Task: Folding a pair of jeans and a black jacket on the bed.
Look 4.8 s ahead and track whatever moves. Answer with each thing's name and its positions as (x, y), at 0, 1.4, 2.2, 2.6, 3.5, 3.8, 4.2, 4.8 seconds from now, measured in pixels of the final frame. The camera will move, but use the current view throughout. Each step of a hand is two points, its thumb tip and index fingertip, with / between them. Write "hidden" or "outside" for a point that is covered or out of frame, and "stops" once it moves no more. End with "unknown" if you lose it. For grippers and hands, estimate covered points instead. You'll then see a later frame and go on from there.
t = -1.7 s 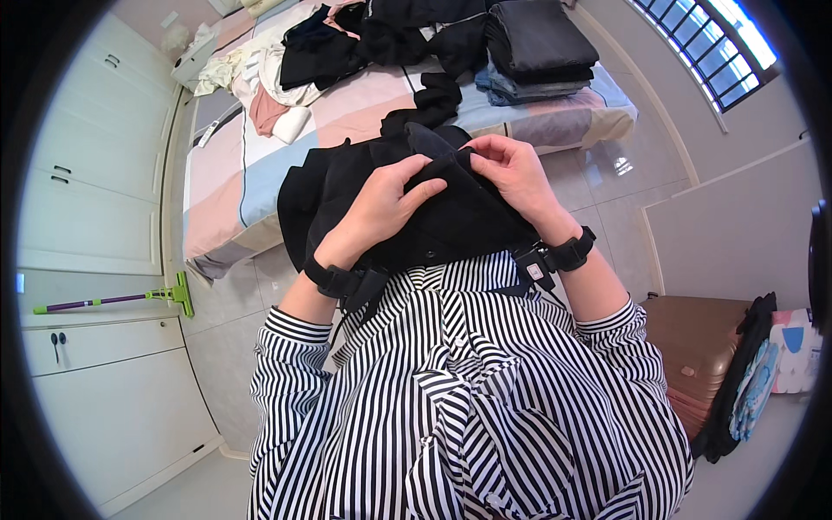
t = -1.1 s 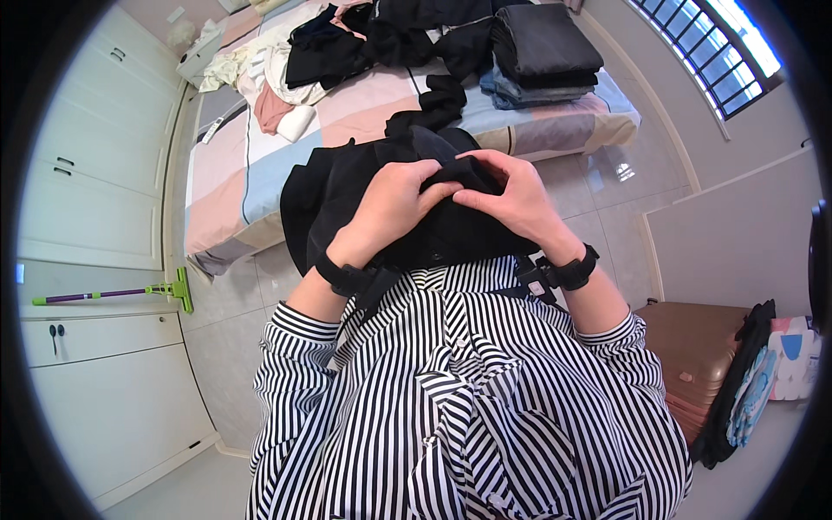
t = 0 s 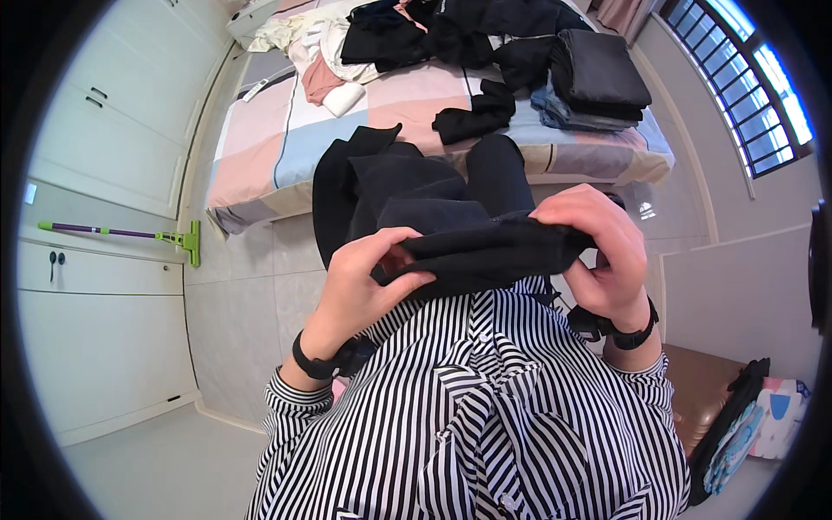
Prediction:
black trousers: (422, 221) (453, 231) (453, 234) (461, 233) (467, 199) (467, 196) (467, 92) (451, 191)
left hand: (429, 276)/(419, 234) (399, 204)/(411, 175) (382, 233)/(381, 192) (373, 237)/(373, 221) (402, 239)/(401, 229) (394, 219)/(390, 209) (327, 104)/(330, 98) (383, 209)/(388, 203)
right hand: (561, 247)/(545, 210) (603, 276)/(650, 245) (630, 245)/(671, 222) (631, 213)/(659, 189) (609, 227)/(611, 215) (605, 222)/(609, 210) (615, 144)/(616, 131) (551, 260)/(555, 244)

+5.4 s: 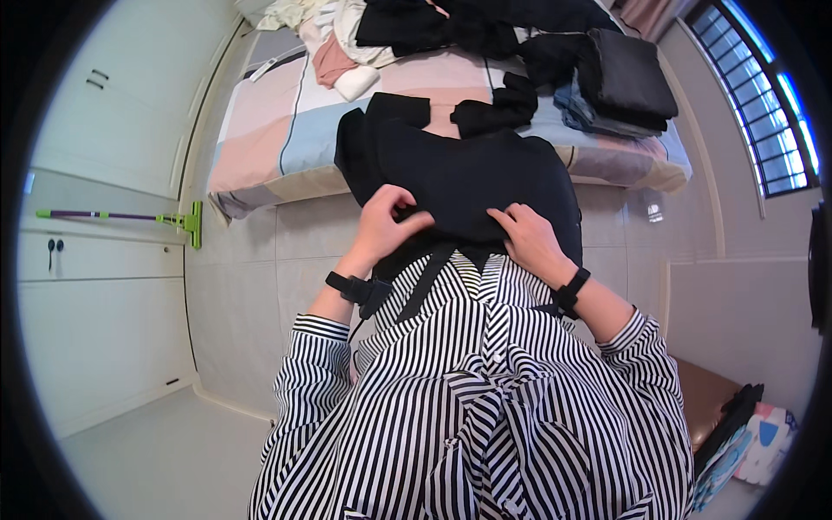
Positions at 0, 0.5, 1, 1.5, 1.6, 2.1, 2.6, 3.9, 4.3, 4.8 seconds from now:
black trousers: (455, 175) (451, 187) (454, 187) (447, 177) (442, 181) (430, 169) (456, 199) (466, 200) (483, 207) (495, 206)
left hand: (420, 209)/(409, 204) (347, 200)/(350, 191) (366, 144)/(364, 160) (322, 149)/(330, 142) (316, 180)/(329, 173) (284, 132)/(291, 126) (356, 220)/(365, 222) (349, 248)/(347, 237) (349, 235)/(351, 229) (330, 206)/(337, 204)
right hand: (510, 234)/(495, 209) (515, 246)/(499, 222) (516, 249)/(499, 224) (518, 246)/(503, 220) (517, 247)/(500, 223) (517, 246)/(499, 223) (519, 249)/(503, 227) (554, 247)/(556, 221) (584, 250)/(568, 266) (631, 212)/(623, 209)

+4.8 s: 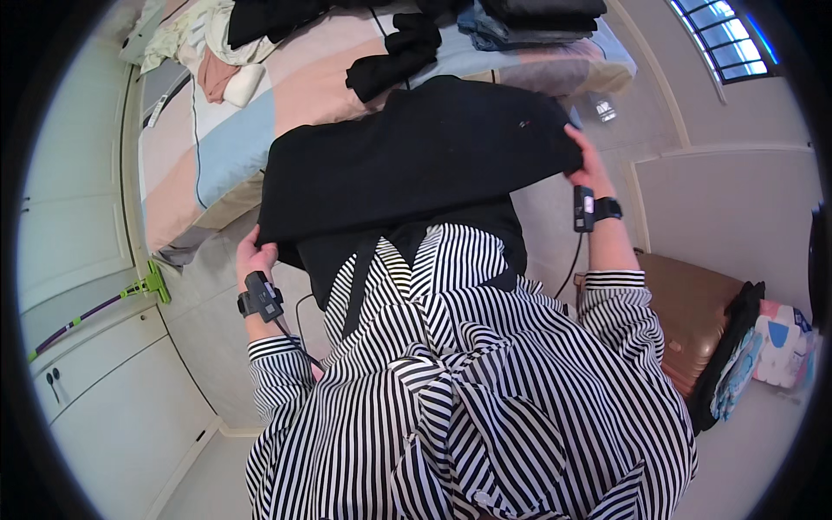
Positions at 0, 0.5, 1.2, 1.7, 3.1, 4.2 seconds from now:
black trousers: (413, 159) (433, 163) (416, 169) (417, 168) (436, 176) (441, 192)
left hand: (256, 219)/(262, 213) (297, 236)/(296, 232) (269, 230)/(271, 224) (261, 236)/(264, 234) (260, 272)/(259, 269) (377, 123)/(368, 133)
right hand: (567, 122)/(557, 121) (619, 146)/(612, 149) (634, 150)/(627, 149) (676, 136)/(666, 136) (636, 145)/(634, 150) (571, 204)/(571, 212)

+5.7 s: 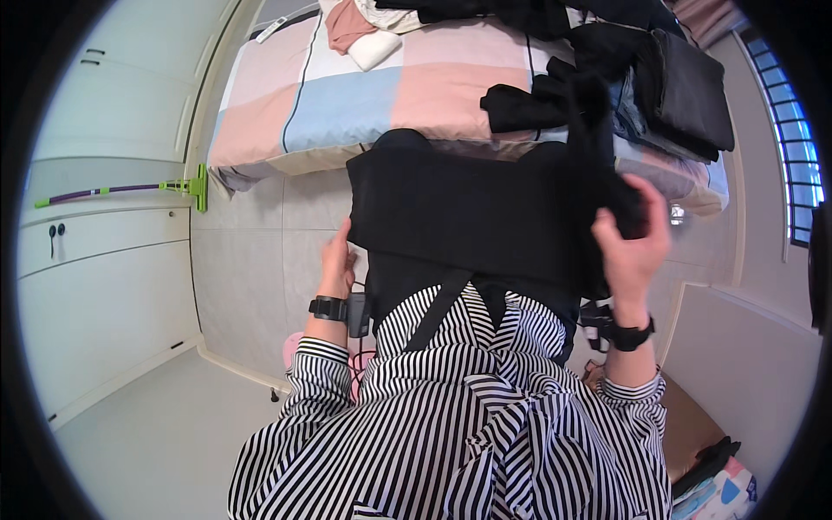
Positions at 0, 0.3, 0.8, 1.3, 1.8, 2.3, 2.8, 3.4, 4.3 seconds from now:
black trousers: (501, 218) (483, 216) (490, 209) (547, 174) (558, 179) (562, 177) (672, 151) (563, 125) (521, 201)
left hand: (338, 215)/(327, 227) (347, 212)/(363, 209) (371, 163)/(381, 143) (586, 199)/(575, 147) (600, 210)/(589, 156) (601, 244)/(620, 173) (544, 203)/(543, 147) (401, 155)/(414, 145) (412, 243)/(416, 237)
right hand: (603, 208)/(626, 174) (519, 229)/(539, 198) (557, 212)/(579, 191) (597, 202)/(617, 194) (604, 208)/(622, 198) (612, 202)/(616, 192) (792, 176)/(776, 145) (743, 122)/(772, 101) (666, 222)/(657, 203)

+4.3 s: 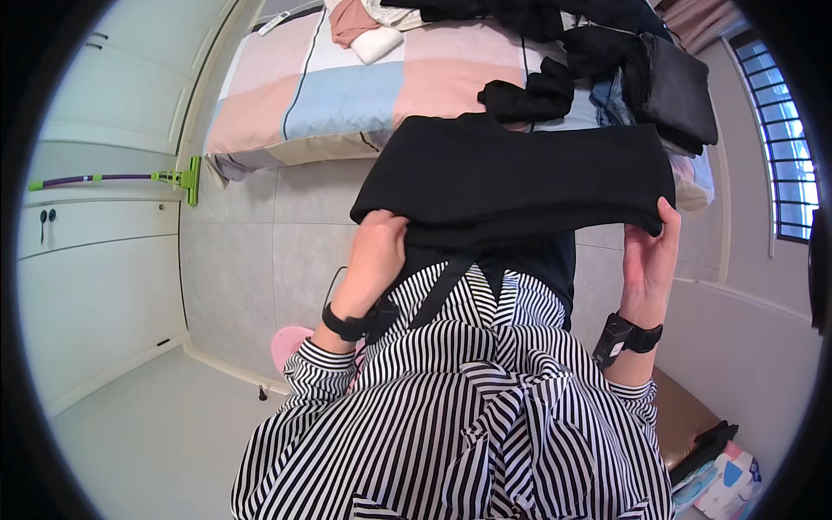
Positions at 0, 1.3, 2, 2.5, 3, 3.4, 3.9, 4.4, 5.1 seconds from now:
black trousers: (514, 178) (490, 199) (491, 201) (496, 206) (492, 203) (490, 204) (487, 208) (497, 210) (486, 207)
left hand: (400, 227)/(403, 221) (412, 258)/(382, 234) (407, 127)/(412, 129) (395, 140)/(386, 142) (365, 189)/(369, 184) (385, 168)/(396, 159) (366, 131)/(360, 139) (381, 141)/(376, 135) (370, 146)/(369, 139)
right hand: (665, 197)/(654, 180) (622, 242)/(616, 241) (608, 247)/(601, 243) (607, 266)/(606, 265) (610, 269)/(612, 239) (607, 257)/(610, 231) (604, 255)/(602, 240) (610, 234)/(604, 235) (605, 231)/(596, 236)

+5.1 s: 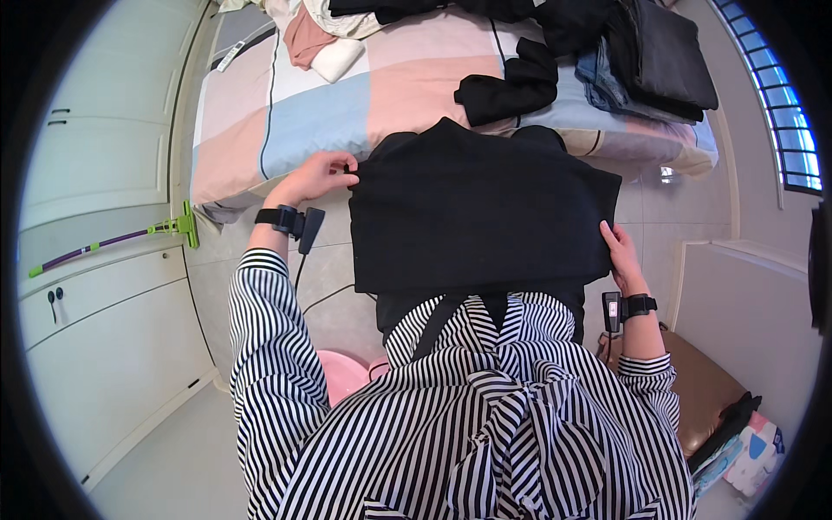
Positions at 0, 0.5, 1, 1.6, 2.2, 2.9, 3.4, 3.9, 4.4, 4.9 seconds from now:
black trousers: (478, 214) (483, 213) (493, 203) (482, 213) (484, 224) (484, 224) (472, 229) (472, 233) (472, 236) (480, 236)
left hand: (353, 174)/(351, 167) (371, 154)/(369, 154) (345, 139)/(341, 134) (369, 192)/(375, 199) (364, 236)/(363, 239) (349, 210)/(345, 205) (372, 173)/(364, 172) (378, 173)/(368, 175) (377, 177)/(369, 177) (373, 168)/(380, 179)
right hand: (602, 218)/(594, 223) (604, 220)/(597, 222) (633, 206)/(625, 196) (595, 221)/(594, 214) (601, 228)/(593, 232) (610, 189)/(628, 169) (453, 141)/(443, 123) (456, 132)/(465, 131) (456, 121)/(469, 126) (482, 97)/(476, 114)

